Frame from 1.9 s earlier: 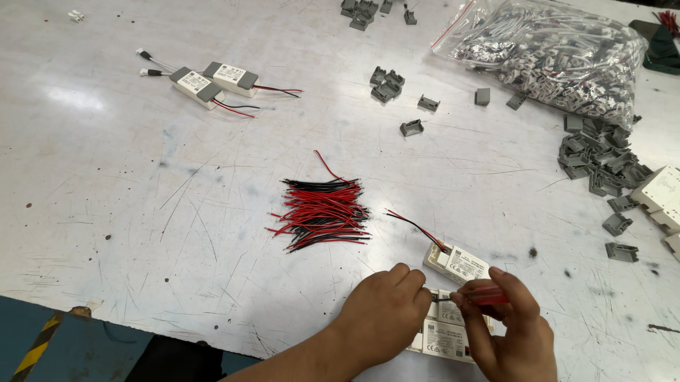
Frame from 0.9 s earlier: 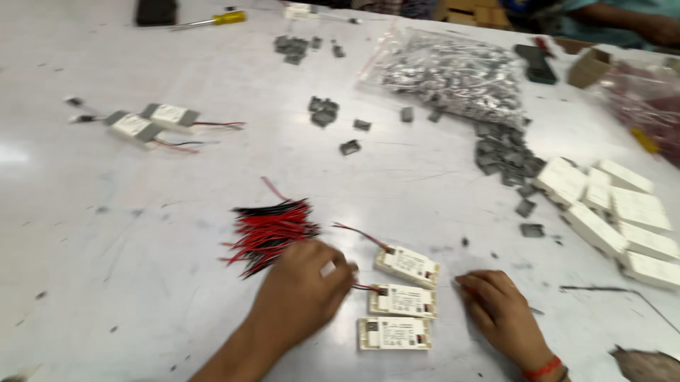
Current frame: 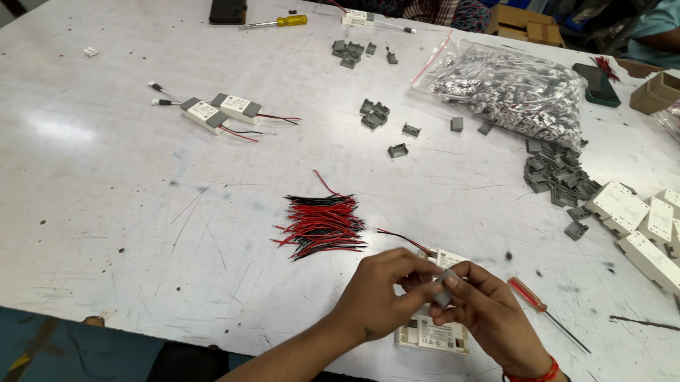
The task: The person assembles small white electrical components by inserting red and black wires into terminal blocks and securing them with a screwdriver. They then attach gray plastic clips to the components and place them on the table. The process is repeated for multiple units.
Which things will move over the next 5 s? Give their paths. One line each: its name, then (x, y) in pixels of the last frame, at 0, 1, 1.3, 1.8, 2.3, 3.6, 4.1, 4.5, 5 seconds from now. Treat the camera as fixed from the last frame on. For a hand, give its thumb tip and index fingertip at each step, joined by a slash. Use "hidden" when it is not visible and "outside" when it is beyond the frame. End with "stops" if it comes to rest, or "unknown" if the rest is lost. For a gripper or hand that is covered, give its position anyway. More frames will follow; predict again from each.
white LED driver module: (416, 294) (432, 291) (427, 292) (426, 285) (438, 293) (463, 330) (450, 320) (443, 307) (387, 261)
gray plastic clip: (445, 288) (420, 284) (419, 286) (411, 273) (430, 290) (479, 331) (464, 315) (456, 301) (394, 230)
left hand: (438, 290)/(437, 272) (399, 279)/(397, 282) (402, 279)/(397, 280) (417, 290)/(406, 283) (415, 309)/(411, 283) (445, 355)/(439, 309) (438, 347)/(421, 311) (435, 327)/(416, 302) (395, 253)/(387, 252)
right hand: (458, 278)/(440, 280) (432, 306)/(428, 283) (434, 307)/(426, 285) (419, 299)/(416, 274) (432, 305)/(428, 271) (545, 270)/(481, 302) (515, 256)/(457, 287) (490, 234)/(447, 269) (556, 259)/(540, 264)

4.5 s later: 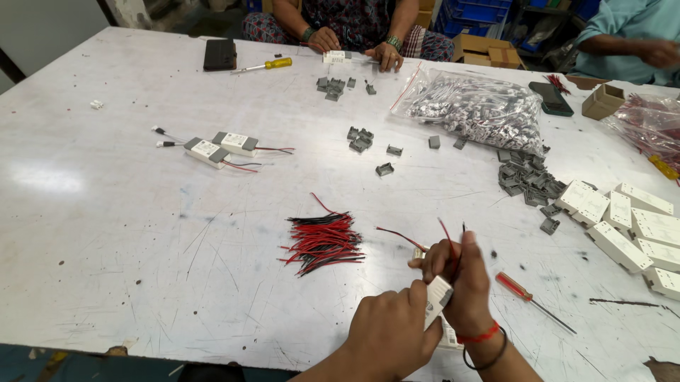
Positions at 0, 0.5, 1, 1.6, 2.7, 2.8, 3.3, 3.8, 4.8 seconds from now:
white LED driver module: (436, 300) (382, 268) (377, 263) (360, 237) (344, 165) (344, 158) (353, 153) stops
gray plastic clip: (446, 294) (383, 240) (372, 236) (342, 216) (327, 160) (327, 152) hidden hidden hidden
gray plastic clip: (549, 225) (549, 225) (549, 225) (549, 225) (549, 225) (549, 225) (537, 240) (437, 292) (423, 254)
left hand: (433, 325)/(413, 304) (390, 262)/(383, 263) (378, 259)/(373, 248) (361, 235)/(357, 231) (346, 160)/(343, 167) (351, 163)/(344, 165) (405, 285)/(407, 267) (423, 295)/(423, 271) (397, 257)/(399, 252)
right hand: (470, 234)/(437, 270) (533, 255)/(522, 262) (535, 269)/(531, 274) (486, 287)/(498, 282) (483, 297)/(493, 293) (486, 295)/(496, 290) (531, 251)/(532, 247) (454, 295)/(441, 297) (423, 270)/(428, 250)

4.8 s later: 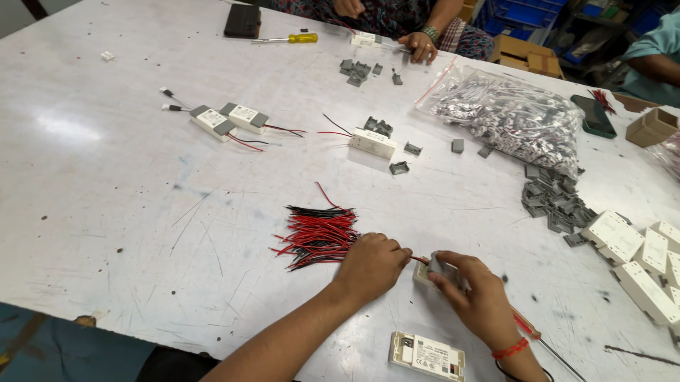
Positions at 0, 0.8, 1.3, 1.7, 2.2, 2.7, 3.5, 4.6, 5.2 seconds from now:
white LED driver module: (441, 278) (436, 280) (434, 280) (436, 281) (451, 281) (443, 307) (445, 324) (428, 324) (446, 328)
gray plastic clip: (437, 264) (424, 271) (427, 270) (432, 268) (469, 274) (461, 317) (483, 333) hidden (475, 332)
left hand: (406, 262)/(408, 256) (404, 268)/(401, 269) (404, 270)/(401, 269) (408, 274)/(405, 268) (448, 304)/(442, 276) (445, 329)/(442, 285) (459, 354)/(450, 302) (424, 336)/(421, 304) (442, 330)/(436, 295)
right hand: (432, 280)/(440, 258) (425, 288)/(427, 265) (424, 289)/(424, 270) (426, 295)/(424, 269) (450, 294)/(459, 265) (451, 317)/(452, 281) (462, 339)/(462, 303) (432, 256)/(431, 291) (509, 256)/(450, 288)

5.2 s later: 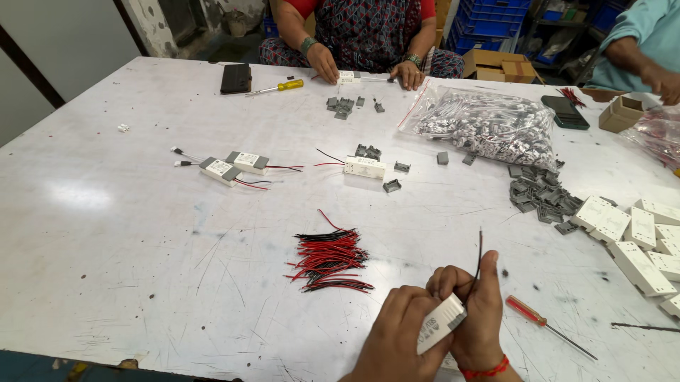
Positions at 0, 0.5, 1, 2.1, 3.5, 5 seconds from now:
red-handled screwdriver: (543, 323) (543, 323) (543, 323) (543, 323) (460, 322) (446, 327)
white LED driver module: (439, 324) (432, 308) (347, 198) (358, 174) stops
white LED driver module: (450, 362) (450, 362) (450, 362) (432, 337) (425, 331) (426, 336)
gray plastic clip: (458, 319) (445, 304) (329, 186) hidden hidden hidden
left hand: (446, 333)/(434, 300) (435, 319)/(421, 286) (344, 191)/(313, 185) (350, 289)/(349, 284) (403, 333)/(401, 332) (407, 346)/(402, 344)
right hand: (497, 254)/(449, 292) (477, 243)/(445, 275) (490, 334)/(486, 326) (455, 364)/(456, 330) (473, 326)/(483, 293) (449, 337)/(454, 310)

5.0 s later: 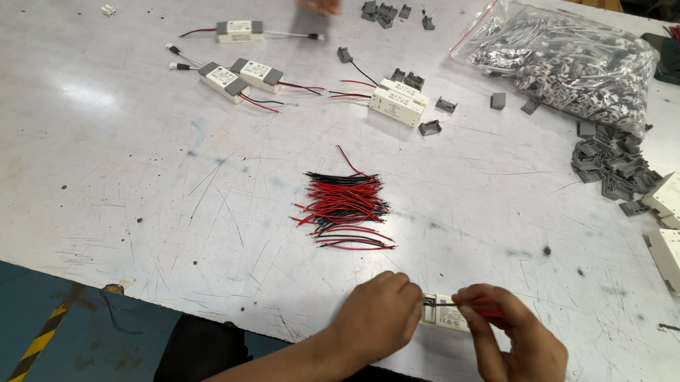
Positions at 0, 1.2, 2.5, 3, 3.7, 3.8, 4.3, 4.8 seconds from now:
red-handled screwdriver: (473, 306) (503, 298) (479, 307) (482, 313) (481, 314) (481, 314) (474, 314) hidden
short black wire: (424, 299) (392, 291) hidden hidden hidden hidden hidden hidden
left hand: (418, 310)/(412, 306) (366, 238)/(371, 240) (418, 308)/(411, 306) (421, 317)/(413, 314) (419, 313)/(412, 311) (419, 312)/(413, 311) (423, 319)/(412, 318) (420, 311)/(400, 308)
right hand: (469, 311)/(483, 286) (515, 301)/(536, 273) (484, 314)/(503, 280) (485, 318)/(504, 286) (484, 320)/(502, 288) (483, 319)/(499, 289) (468, 318)/(481, 293) (520, 307)/(510, 284)

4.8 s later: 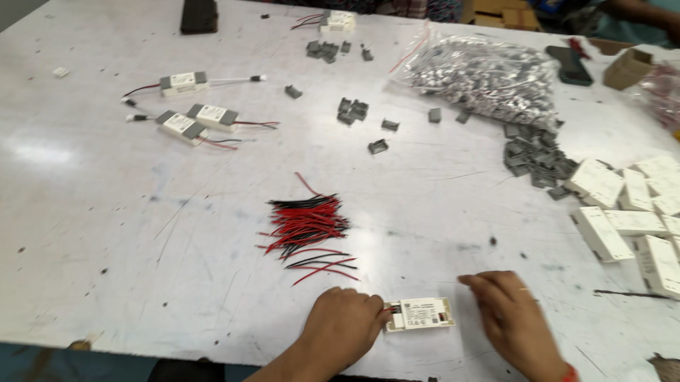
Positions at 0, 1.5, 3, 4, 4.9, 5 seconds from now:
white LED driver module: (419, 313) (421, 312) (412, 316) (405, 319) (416, 325) (415, 328)
gray plastic clip: hidden hidden (423, 281) (401, 311) (414, 304) (412, 306)
gray plastic clip: hidden (501, 214) (473, 228) stops
left hand: (389, 317)/(372, 319) (384, 329)/(372, 314) (381, 311)/(380, 307) (382, 308)/(378, 305) (411, 328)/(394, 313) (408, 329)/(396, 319)
right hand: (479, 297)/(466, 278) (505, 229)/(510, 221) (437, 293)/(427, 275) (406, 334)/(401, 307) (409, 330)/(415, 309) (413, 332)/(418, 308)

